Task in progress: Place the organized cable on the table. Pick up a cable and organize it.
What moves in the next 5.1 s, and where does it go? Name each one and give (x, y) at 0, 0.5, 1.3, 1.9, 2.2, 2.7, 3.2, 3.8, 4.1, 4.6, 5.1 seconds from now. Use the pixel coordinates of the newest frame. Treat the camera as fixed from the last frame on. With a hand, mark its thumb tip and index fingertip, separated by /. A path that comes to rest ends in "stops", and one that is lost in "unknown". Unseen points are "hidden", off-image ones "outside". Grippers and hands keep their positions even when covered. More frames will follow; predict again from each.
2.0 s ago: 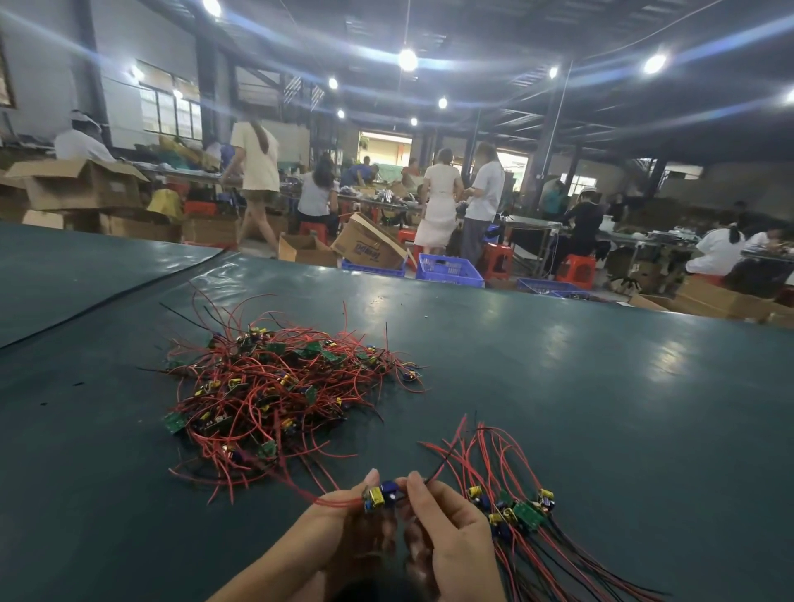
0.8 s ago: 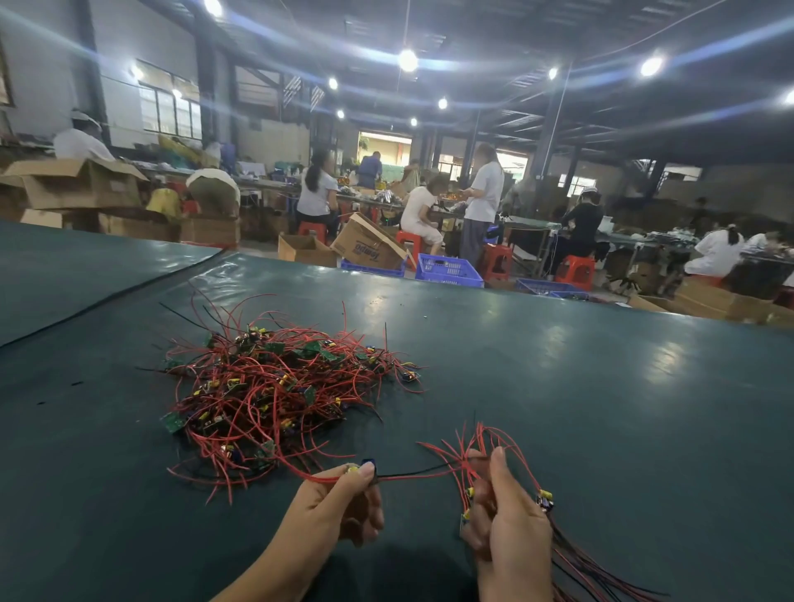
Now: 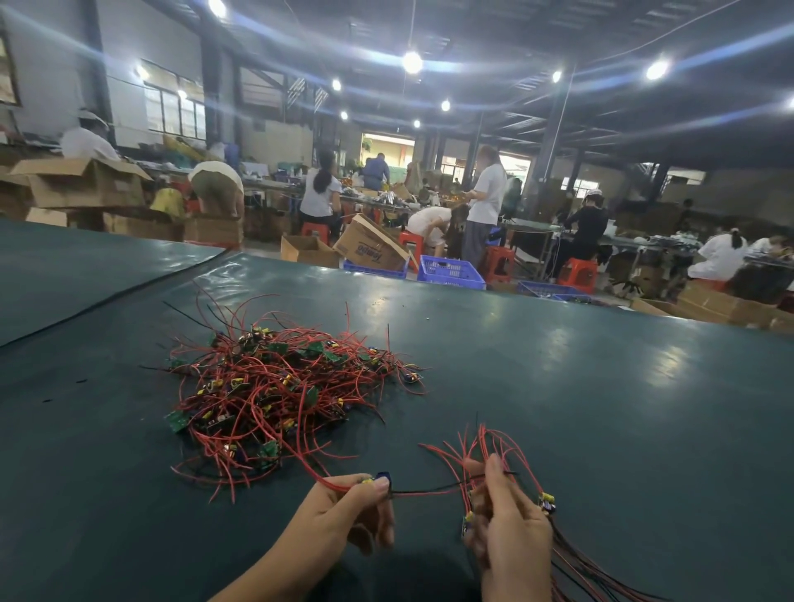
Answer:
small circuit board with red and black wires: (377, 482) (414, 509) (504, 469) (493, 490) (493, 490) hidden hidden hidden hidden hidden hidden
small circuit board with red and black wires: hidden hidden hidden (364, 449) (400, 481) (396, 478) (388, 476) (367, 450) (391, 475) (399, 490) (411, 481)
left hand: (401, 471)/(393, 518) (387, 474)/(395, 516) (292, 475)/(292, 471) (389, 508)/(388, 523) (423, 531)/(415, 568) (373, 459)/(409, 500) (374, 473)/(385, 467) (349, 450)/(361, 442) (373, 473)/(389, 468) (372, 467)/(389, 480) (361, 448)/(398, 478)
right hand: (483, 453)/(457, 463) (436, 467)/(421, 543) (524, 460)/(473, 460) (417, 476)/(398, 483) (404, 503)/(384, 500) (364, 513)/(357, 559) (425, 461)/(397, 538) (419, 484)/(439, 459) (401, 483)/(378, 487) (418, 481)/(398, 485) (433, 476)/(419, 469)

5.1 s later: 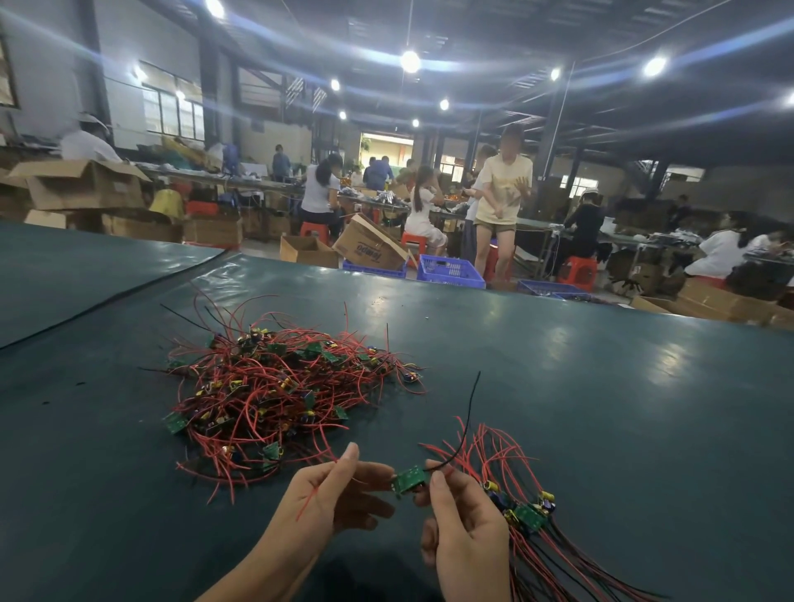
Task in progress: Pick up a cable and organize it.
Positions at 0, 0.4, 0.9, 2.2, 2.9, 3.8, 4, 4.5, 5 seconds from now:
small circuit board with red and black wires: (409, 480) (394, 483) (369, 450) (389, 475) (412, 460) (396, 468) (399, 462) (419, 451) (418, 462)
left hand: (359, 448)/(396, 477) (397, 492)/(406, 484) (368, 461)/(378, 462) (365, 449)/(365, 473) (375, 461)/(382, 480) (368, 455)/(393, 451) (358, 448)/(383, 447) (392, 463)/(388, 468) (392, 515)/(420, 518)
right hand: (431, 476)/(418, 469) (416, 482)/(401, 485) (394, 490)/(390, 497) (402, 484)/(398, 475) (427, 468)/(406, 469) (420, 469)/(403, 473) (425, 467)/(406, 472) (440, 460)/(422, 456) (442, 459)/(422, 461)

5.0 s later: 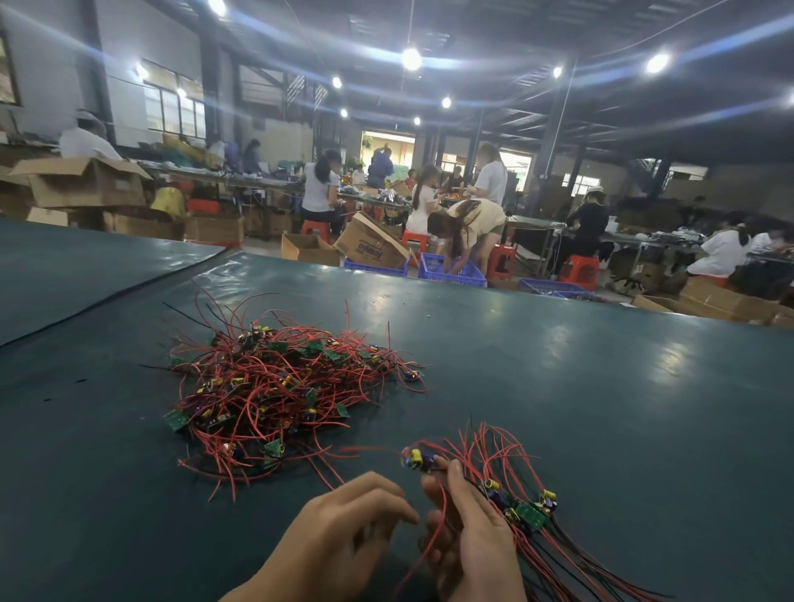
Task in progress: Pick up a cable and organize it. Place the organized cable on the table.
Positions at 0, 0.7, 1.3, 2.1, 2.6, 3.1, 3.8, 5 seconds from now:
small circuit board with red and black wires: (419, 460) (404, 484) (364, 449) (391, 489) (376, 505) (362, 501) (358, 488) (357, 505)
left hand: (393, 514)/(421, 517) (406, 500)/(406, 471) (359, 460)/(361, 448) (383, 537)/(388, 501) (381, 477)/(364, 502) (369, 465)/(339, 488) (386, 485)/(383, 503) (380, 493)/(371, 524)
right hand: (443, 457)/(423, 459) (424, 471)/(397, 478) (464, 470)/(449, 437) (401, 479)/(390, 464) (410, 480)/(399, 495) (367, 474)/(347, 485) (384, 476)/(374, 476) (379, 472)/(350, 488)

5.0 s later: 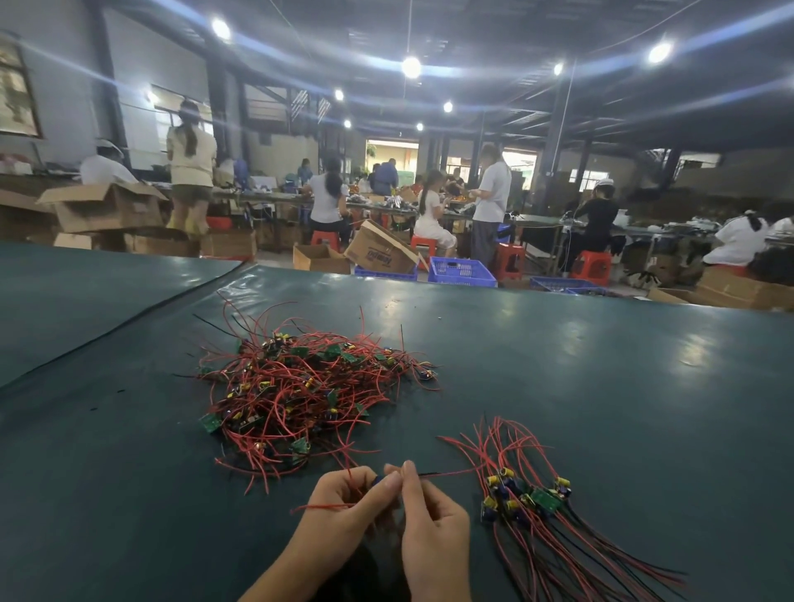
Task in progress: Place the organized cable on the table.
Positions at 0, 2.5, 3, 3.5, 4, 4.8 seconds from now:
small circuit board with red and black wires: (382, 490) (408, 482) (405, 491) (384, 466) (396, 478) (389, 471)
left hand: (403, 479)/(396, 508) (394, 486)/(413, 482) (397, 472)/(416, 488) (392, 468)/(398, 479) (392, 467)/(402, 479) (395, 469)/(414, 468)
right hand: (400, 461)/(375, 475) (419, 467)/(435, 490) (438, 451)/(412, 506) (412, 453)/(402, 518) (412, 460)/(386, 487) (473, 446)/(473, 505)

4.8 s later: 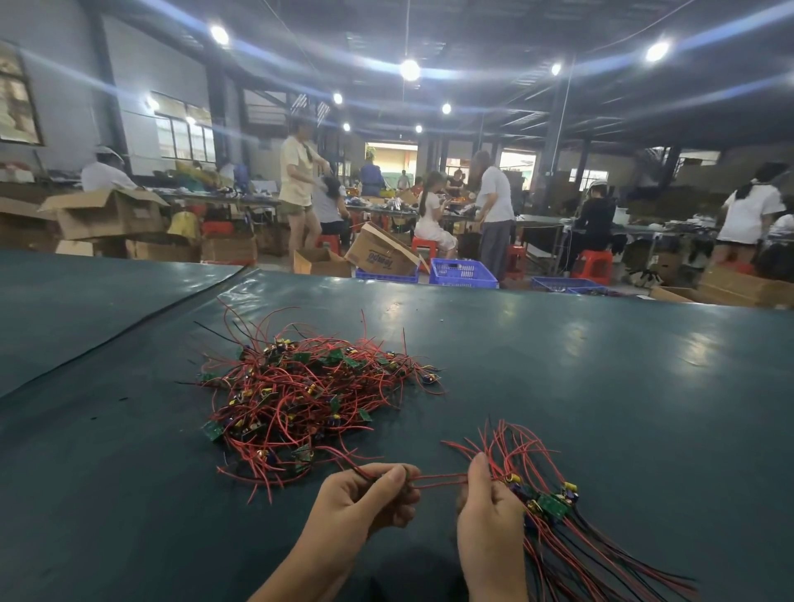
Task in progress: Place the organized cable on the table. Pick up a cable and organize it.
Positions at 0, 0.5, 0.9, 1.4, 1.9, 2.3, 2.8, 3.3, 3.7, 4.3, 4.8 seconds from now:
small circuit board with red and black wires: (395, 479) (393, 473) (398, 487) (396, 470) (395, 468) (401, 466) (405, 469) (407, 472) (414, 481) (408, 480) (407, 475)
left hand: (400, 478)/(419, 476) (399, 473)/(415, 468) (407, 478)/(424, 498) (396, 469)/(416, 476) (390, 461)/(413, 463) (396, 466)/(409, 469) (402, 473)/(413, 470) (400, 472)/(416, 477) (411, 482)/(427, 492) (401, 477)/(422, 488) (401, 470)/(421, 470)
right hand: (479, 452)/(480, 513) (457, 451)/(439, 521) (423, 461)/(377, 501) (402, 472)/(393, 475) (408, 465)/(396, 471) (425, 460)/(411, 476) (440, 457)/(427, 483) (428, 460)/(433, 508) (435, 459)/(415, 467) (522, 444)/(496, 445) (419, 459)/(398, 461)

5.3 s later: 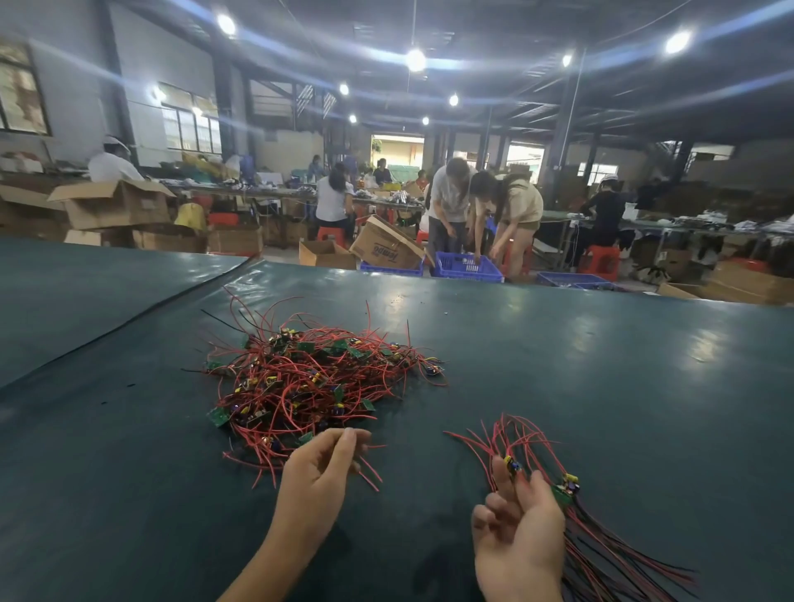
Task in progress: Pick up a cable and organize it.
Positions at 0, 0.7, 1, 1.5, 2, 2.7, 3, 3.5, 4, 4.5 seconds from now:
small circuit board with red and black wires: hidden hidden hidden hidden (396, 479) (455, 457) (414, 459) (400, 459) (395, 453) (389, 446)
left hand: (351, 434)/(373, 440) (328, 458)/(320, 414) (325, 456)/(323, 440) (324, 441)/(332, 424) (389, 474)/(402, 462) (380, 447)/(402, 479) (398, 457)/(432, 480) (376, 445)/(376, 453) (404, 466)/(410, 460) (394, 453)/(394, 467)
right hand: (532, 460)/(511, 455) (521, 473)/(481, 467) (552, 470)/(520, 438) (438, 453)/(456, 431) (403, 461)/(379, 470) (469, 443)/(462, 437) (437, 448)/(429, 442) (431, 443)/(415, 452) (410, 454)/(395, 462) (469, 437)/(455, 434)

